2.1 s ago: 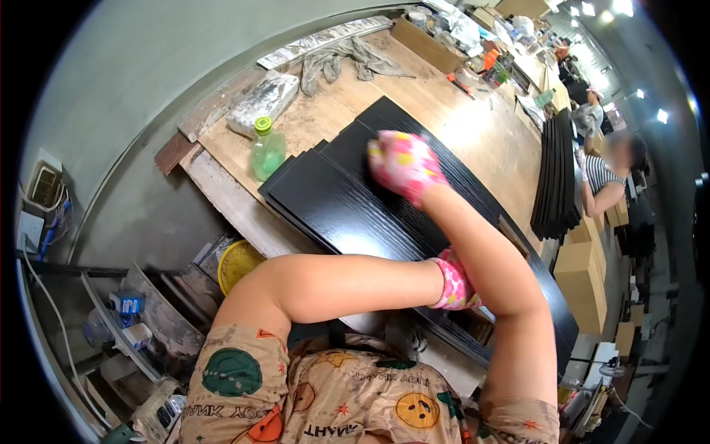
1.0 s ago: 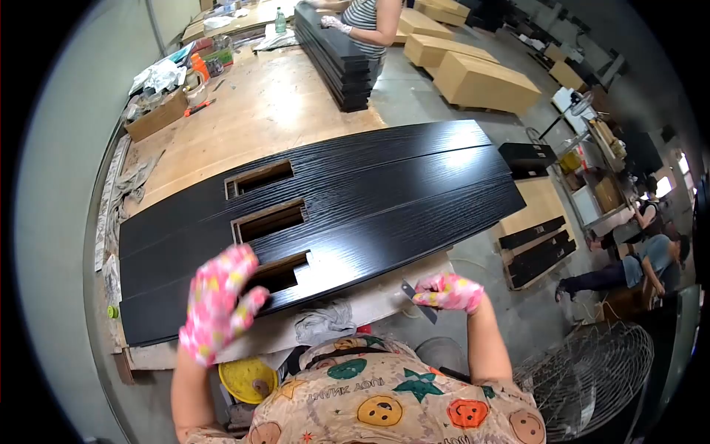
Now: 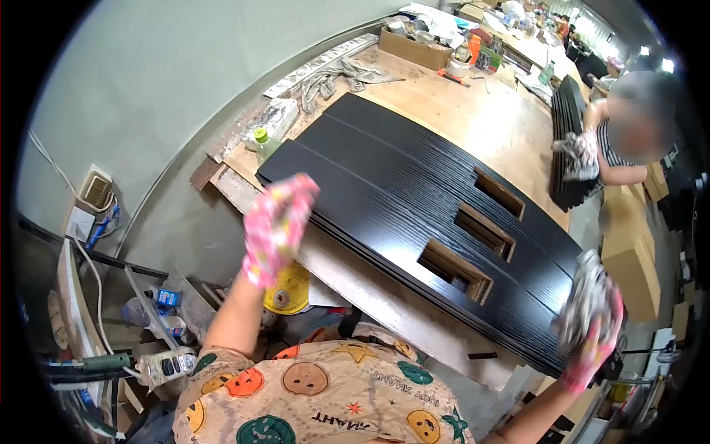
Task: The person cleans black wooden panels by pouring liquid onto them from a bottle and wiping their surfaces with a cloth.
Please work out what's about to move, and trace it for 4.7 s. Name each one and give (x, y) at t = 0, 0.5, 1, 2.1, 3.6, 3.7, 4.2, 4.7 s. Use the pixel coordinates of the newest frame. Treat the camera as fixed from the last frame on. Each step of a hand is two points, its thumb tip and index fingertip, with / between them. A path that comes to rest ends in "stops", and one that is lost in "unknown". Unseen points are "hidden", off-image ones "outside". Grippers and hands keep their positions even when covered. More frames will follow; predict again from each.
gray-white wiping cloth: (584, 302) (357, 115) (360, 127) (437, 148) stops
green plastic bottle: (266, 147) (266, 147) (266, 147) (272, 150) (292, 100) (302, 109) (250, 136) (240, 132)
left hand: (309, 211)/(309, 186) (319, 127)/(326, 104) (322, 132)/(331, 108) (277, 156)/(270, 155) (293, 108)/(309, 94) (299, 119)/(317, 104) (251, 156)/(271, 141) (239, 140)/(243, 122)
right hand: (590, 319)/(604, 289) (340, 132)/(338, 111) (357, 148)/(341, 131) (434, 150)/(432, 125) stops

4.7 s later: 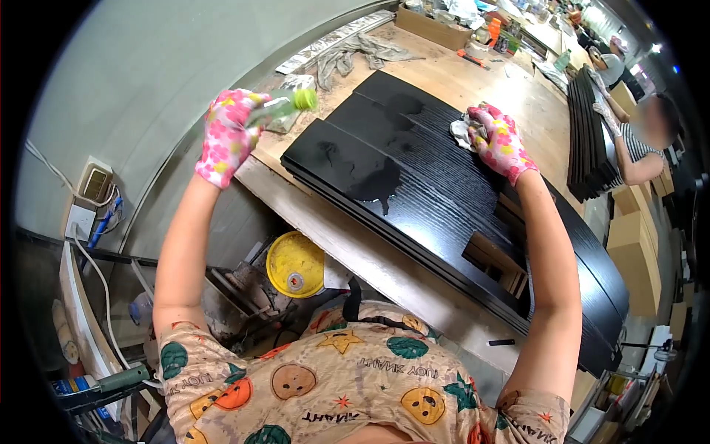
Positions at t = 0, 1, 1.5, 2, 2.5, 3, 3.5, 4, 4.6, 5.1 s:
gray-white wiping cloth: (467, 130) (424, 74) (415, 109) (451, 114) (344, 124) (283, 155) (293, 152) (390, 177) (468, 147) (552, 188)
green plastic bottle: (264, 110) (285, 123) stops
left hand: (262, 119)/(267, 98) (468, 223)/(474, 201) (530, 231)/(528, 195) (527, 248)/(525, 211) (529, 255)/(527, 208) (530, 252)/(537, 218) (522, 258)/(522, 230) (412, 102)/(405, 82) (452, 106)/(447, 103) (455, 112)/(451, 106)
right hand: (474, 135)/(472, 112) (430, 81)/(425, 57) (430, 132)/(413, 109) (468, 139)/(452, 114) (378, 145)/(357, 128) (309, 171)/(289, 159) (315, 161)/(294, 147) (402, 225)/(390, 191) (471, 172)/(475, 153) (553, 208)/(558, 192)

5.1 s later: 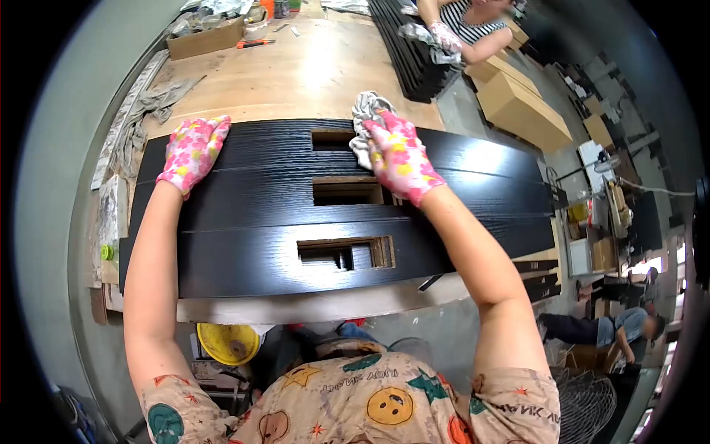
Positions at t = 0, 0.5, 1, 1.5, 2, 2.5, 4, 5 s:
gray-white wiping cloth: (369, 125) (423, 153) (476, 182) (483, 180) (522, 226) (543, 215) (502, 148) (387, 153)
right hand: (383, 144)/(379, 125) (427, 170)/(433, 159) (464, 168)/(469, 165) (467, 173)/(475, 174) (506, 226)/(510, 221) (534, 225)/(538, 218) (490, 161)/(490, 155) (402, 192)/(391, 159)

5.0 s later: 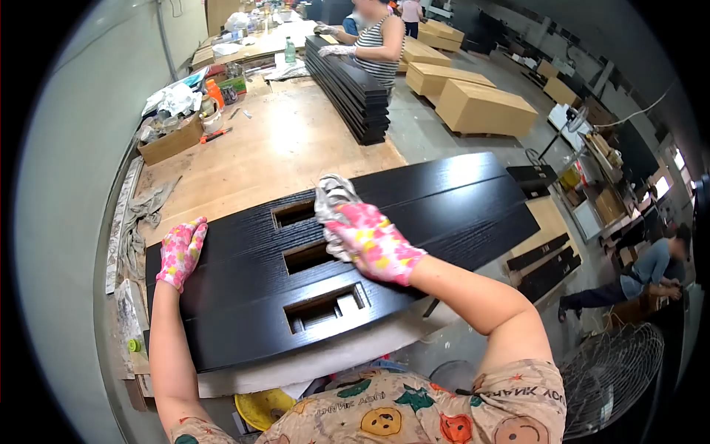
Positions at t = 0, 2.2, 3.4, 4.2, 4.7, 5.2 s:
gray-white wiping cloth: (336, 211) (273, 193) (494, 222) (386, 195) (313, 190) (189, 265)
left hand: (202, 227)/(201, 224) (205, 225)/(201, 228) (206, 224)/(200, 220) (200, 228)/(199, 222) (205, 226)/(199, 226) (153, 279)/(148, 258)
right hand: (361, 240)/(341, 215) (267, 203)/(265, 192) (484, 235)/(482, 220) (412, 225)/(394, 209) (327, 226)/(300, 209) (188, 308)/(163, 288)

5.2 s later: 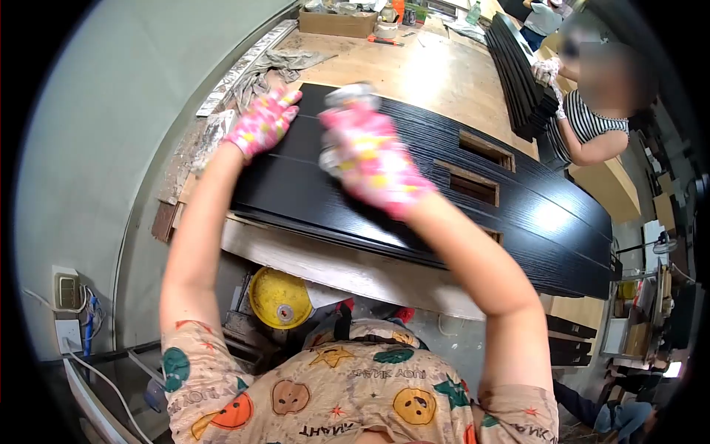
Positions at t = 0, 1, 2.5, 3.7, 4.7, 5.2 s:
gray-white wiping cloth: (345, 122) (509, 215) (427, 287) stops
black slotted wooden panel: (455, 231) (455, 231) (499, 252) (457, 177) (470, 136) (488, 143)
black slotted wooden panel: (467, 183) (467, 183) (467, 183) (479, 190) (483, 150) (498, 156)
black slotted wooden panel: (487, 151) (487, 151) (487, 151) (487, 151) (463, 159) (478, 169)
left hand: (290, 114)/(294, 94) (289, 109)/(295, 94) (309, 212)/(283, 202) (255, 127)/(235, 136) (274, 84)/(263, 98) (303, 85)/(279, 103)
right hand: (346, 154)/(331, 119) (514, 259)/(517, 227) (617, 279)/(615, 278) (604, 231)/(606, 248) (609, 208)/(611, 218) (612, 206)/(617, 220)

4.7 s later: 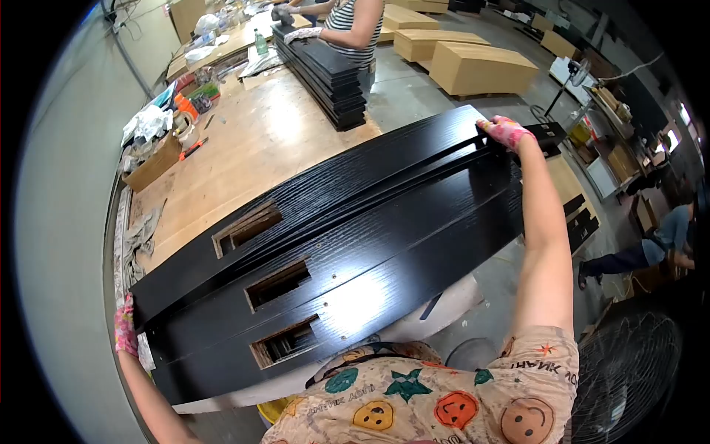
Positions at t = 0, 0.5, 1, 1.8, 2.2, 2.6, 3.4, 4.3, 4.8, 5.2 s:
small metal scraper blade: (430, 306) (430, 306) (430, 306) (430, 306) (430, 306) (430, 306) (430, 306) (500, 293) (431, 265) (342, 228)
black slotted wooden panel: (246, 230) (260, 223) (218, 209) (227, 206) (232, 209) stops
black slotted wooden panel: (254, 243) (266, 239) (229, 229) (234, 217) (240, 219) (240, 219) hidden hidden hidden hidden
black slotted wooden panel: (259, 254) (278, 249) (246, 235) (247, 224) (253, 227) hidden hidden hidden hidden hidden
left hand: (128, 295)/(134, 303) (135, 293)/(137, 313) (114, 282)/(124, 298) (144, 252)/(140, 265) (152, 239)/(150, 240) (212, 279)/(195, 242) (263, 332)/(251, 298) (200, 260)/(184, 242) stops
right hand: (477, 121)/(492, 123) (483, 111)/(503, 116) (475, 77)/(470, 70) (413, 129)/(423, 124) (418, 123)/(415, 121) (409, 140)/(403, 130) (436, 308)/(469, 287) (500, 293)/(508, 290) (380, 267)/(381, 264) (370, 226)/(377, 225)

